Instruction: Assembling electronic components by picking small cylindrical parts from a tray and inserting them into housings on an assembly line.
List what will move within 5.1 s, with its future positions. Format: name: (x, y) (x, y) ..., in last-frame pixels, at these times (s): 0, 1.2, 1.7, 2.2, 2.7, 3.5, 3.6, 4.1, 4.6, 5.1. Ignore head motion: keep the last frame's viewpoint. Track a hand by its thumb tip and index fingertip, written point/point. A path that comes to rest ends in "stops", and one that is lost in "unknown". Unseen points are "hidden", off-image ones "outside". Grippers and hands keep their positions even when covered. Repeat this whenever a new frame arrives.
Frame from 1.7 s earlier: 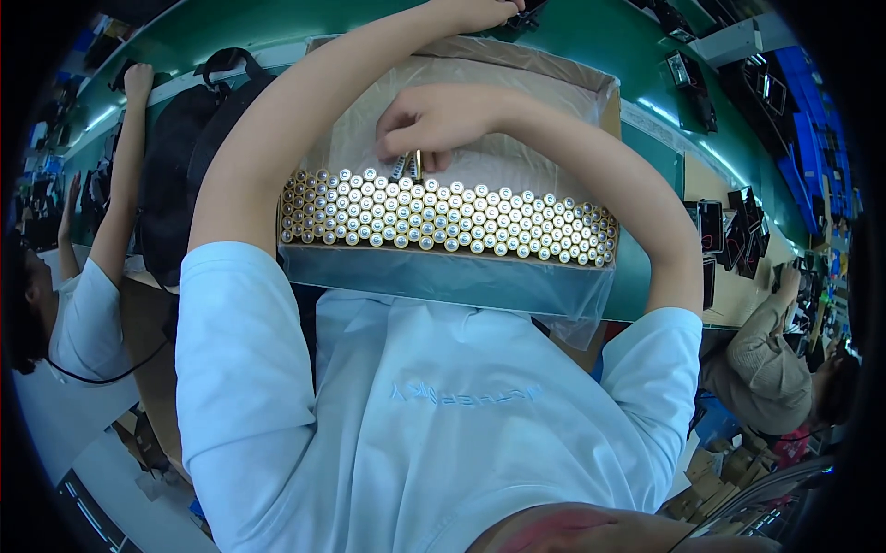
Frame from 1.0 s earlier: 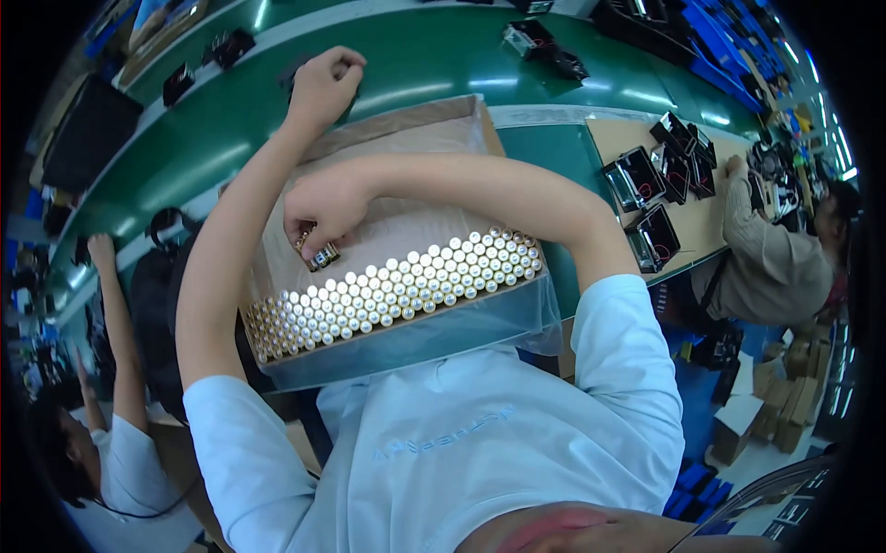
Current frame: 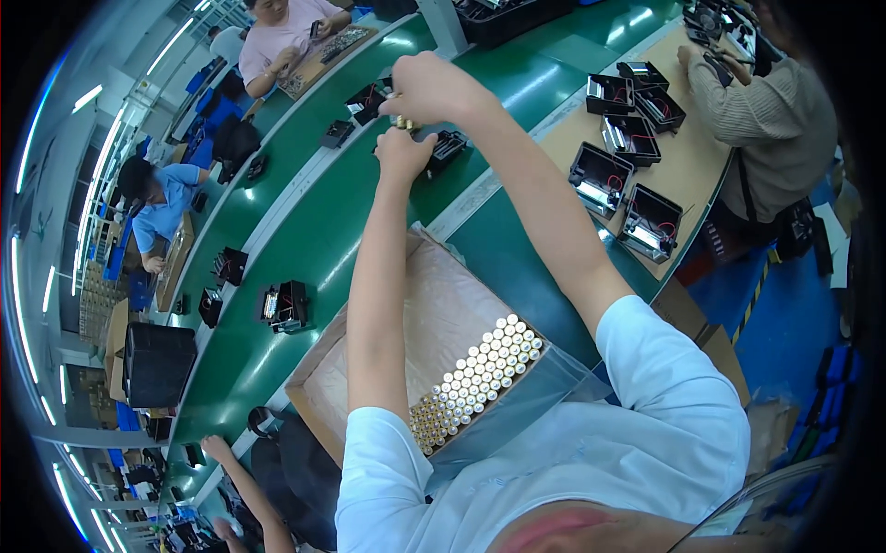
black plastic housing with battery lid: (443, 149) (414, 144) (404, 149) (399, 153) (406, 148) (402, 140) (399, 142) (383, 163) (360, 196) (360, 196)
bunch of gold batteries: (404, 123) (430, 121) (400, 127) (393, 124) (405, 118) (396, 116) (392, 120) (386, 137) (379, 157) (373, 180)
left hand: (423, 134)/(403, 124) (397, 110)/(396, 105) (375, 118)/(370, 124) (379, 123)/(376, 123) (404, 120)/(378, 113) (408, 121)/(372, 107) (403, 122)/(368, 109) (386, 131)/(363, 116) (397, 137)/(393, 121) (415, 130)/(418, 124)
right hand: (392, 110)/(415, 104) (410, 109)/(434, 106) (393, 128)/(402, 120) (400, 119)/(402, 109) (391, 101)/(392, 89) (396, 105)/(399, 94) (393, 107)/(393, 98) (304, 192)/(286, 185) (374, 420)/(379, 410) (393, 425)/(402, 410)

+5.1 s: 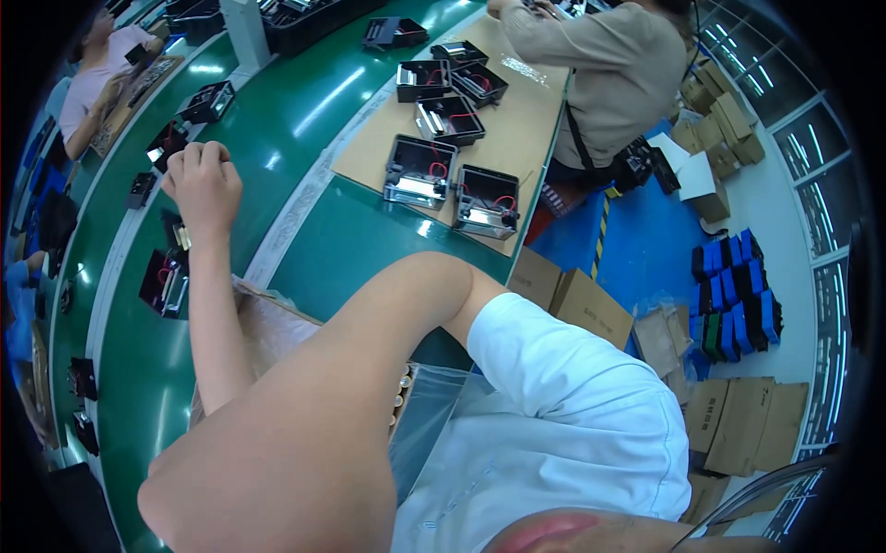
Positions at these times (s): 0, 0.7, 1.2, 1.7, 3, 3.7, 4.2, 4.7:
left hand: (217, 165)/(219, 156) (228, 172)/(231, 166) (231, 171)/(235, 166) (230, 173)/(233, 168) (182, 296)/(182, 295) (192, 297)/(192, 295) (185, 343)/(186, 341) (187, 330)/(185, 328)
right hand: (312, 540)/(310, 517) (318, 538)/(316, 509) (306, 551)/(302, 518) (299, 550)/(293, 508) outside (276, 532)/(284, 530) (278, 538)/(285, 523) (275, 520)/(284, 512)

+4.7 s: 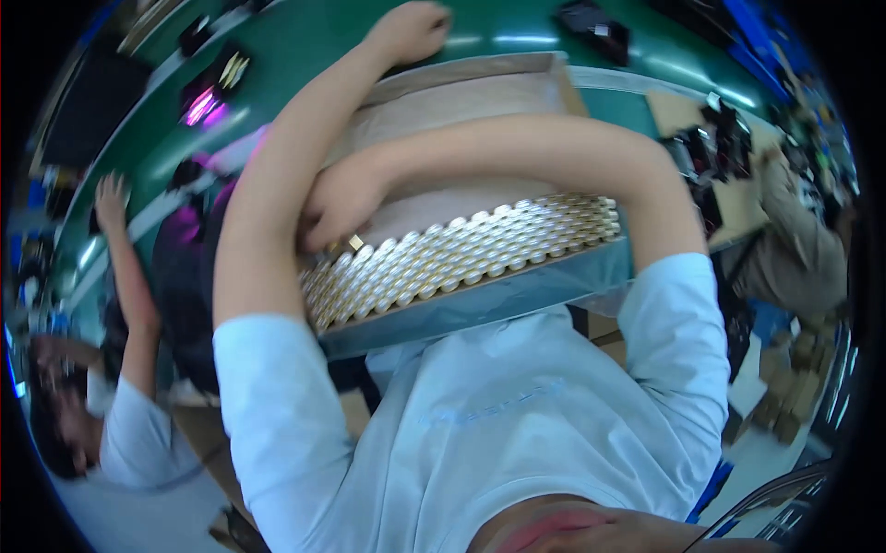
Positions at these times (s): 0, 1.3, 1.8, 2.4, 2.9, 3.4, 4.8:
black plastic housing with battery lid: (592, 30) (616, 28) (612, 29) (582, 28) (570, 19) (581, 19) (560, 5)
bunch of gold batteries: (346, 245) (575, 5) (566, 8) (559, 12) outside (564, 2) outside
left hand: (427, 43)/(424, 42) outside outside outside outside outside outside
right hand: (333, 230)/(341, 235) outside/(604, 7) outside/(594, 6) outside/(579, 3) outside outside outside

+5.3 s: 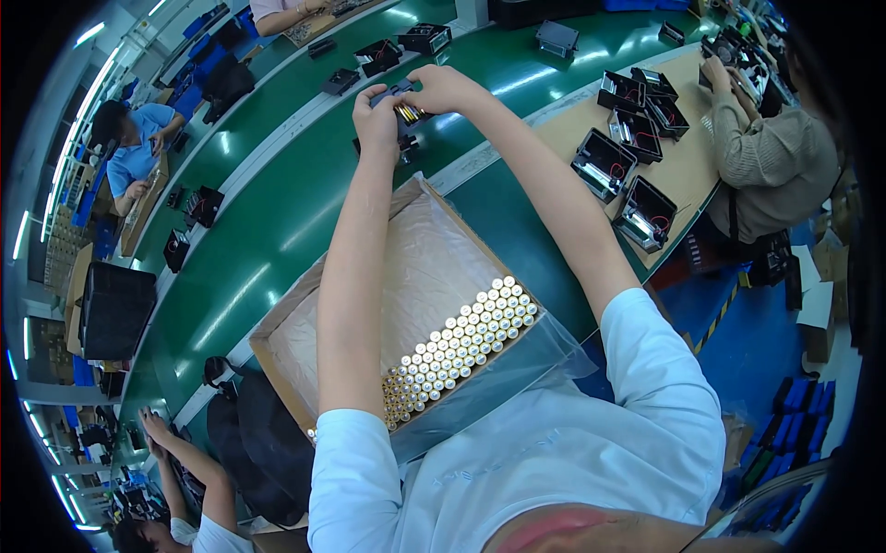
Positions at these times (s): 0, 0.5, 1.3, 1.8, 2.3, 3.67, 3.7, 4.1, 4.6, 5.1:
black plastic housing with battery lid: (404, 122) (395, 128) (330, 193) stops
bunch of gold batteries: (410, 112) (405, 113) (334, 179) (274, 248) stops
left hand: (394, 99)/(385, 88) (383, 102)/(370, 95) (408, 103)/(400, 97) (419, 135)/(415, 130) (417, 134)/(413, 134) (415, 124)/(411, 127) (415, 123)/(411, 125) (415, 128)/(411, 122) (435, 100)/(432, 93) (405, 106)/(401, 106)
right hand: (410, 102)/(415, 91) (410, 100)/(416, 93) (402, 193)/(382, 195) (483, 292)/(473, 299) (498, 298)/(483, 300) (496, 307)/(476, 303) (496, 307)/(476, 303) (490, 305)/(475, 304) (485, 303)/(469, 303) (481, 303)/(467, 304)

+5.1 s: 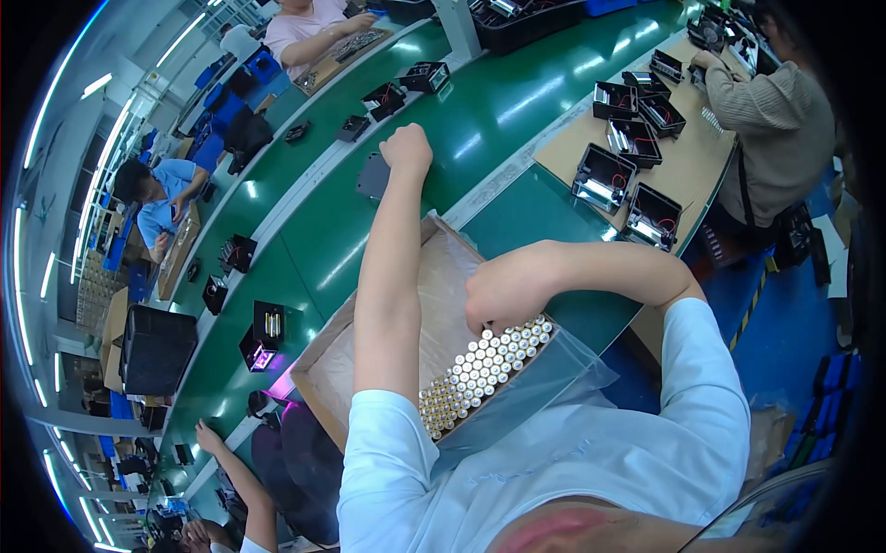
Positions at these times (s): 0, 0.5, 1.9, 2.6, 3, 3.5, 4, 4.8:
black plastic housing with battery lid: (374, 176) (394, 145) (406, 146) (413, 160) (401, 174) (403, 169) (409, 164) (394, 167)
bunch of gold batteries: (487, 330) (488, 328) (427, 199) (414, 144) (417, 141) (420, 138) (423, 134) (412, 140)
left hand: (415, 146)/(412, 146) (386, 117)/(386, 117) (388, 130)/(383, 125) (395, 125)/(397, 124) (392, 135)/(382, 135) (396, 132)/(385, 125) (437, 139)/(405, 118) (420, 142)/(385, 123)
right hand: (500, 326)/(488, 328) (499, 327)/(487, 326) (431, 188)/(436, 197) (413, 136)/(420, 135) (408, 140)/(411, 133) (406, 129)/(414, 123) (407, 108)/(412, 103) (413, 127)/(408, 118)

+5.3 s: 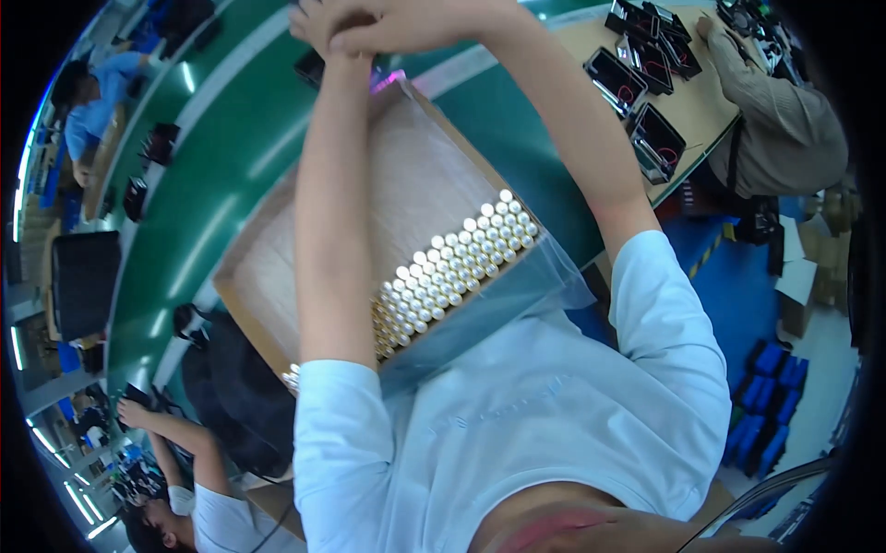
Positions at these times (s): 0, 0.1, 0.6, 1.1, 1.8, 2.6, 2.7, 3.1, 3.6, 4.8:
black plastic housing with battery lid: (318, 64) (204, 175) stops
black plastic housing with battery lid: outside outside outside outside outside outside outside outside outside (460, 11)
bunch of gold batteries: hidden hidden (424, 267) (417, 268) (429, 263) (426, 264) (425, 264) (421, 267) (415, 267) (408, 233)
left hand: (342, 9)/(330, 3) (365, 7)/outside outside outside (416, 9)/(420, 7) (413, 12)/(415, 12) (414, 13)/(415, 12) (408, 17)/(414, 17) (419, 26)/(416, 8) (429, 19)/(424, 6)
right hand: (347, 47)/(342, 53) (393, 141)/(382, 148) (443, 245)/(429, 258) (441, 260)/(422, 260) (443, 267)/(426, 263) (439, 268)/(424, 265) (438, 264)/(425, 265) (436, 266)/(421, 265) (433, 266)/(417, 269) (423, 229)/(416, 230)

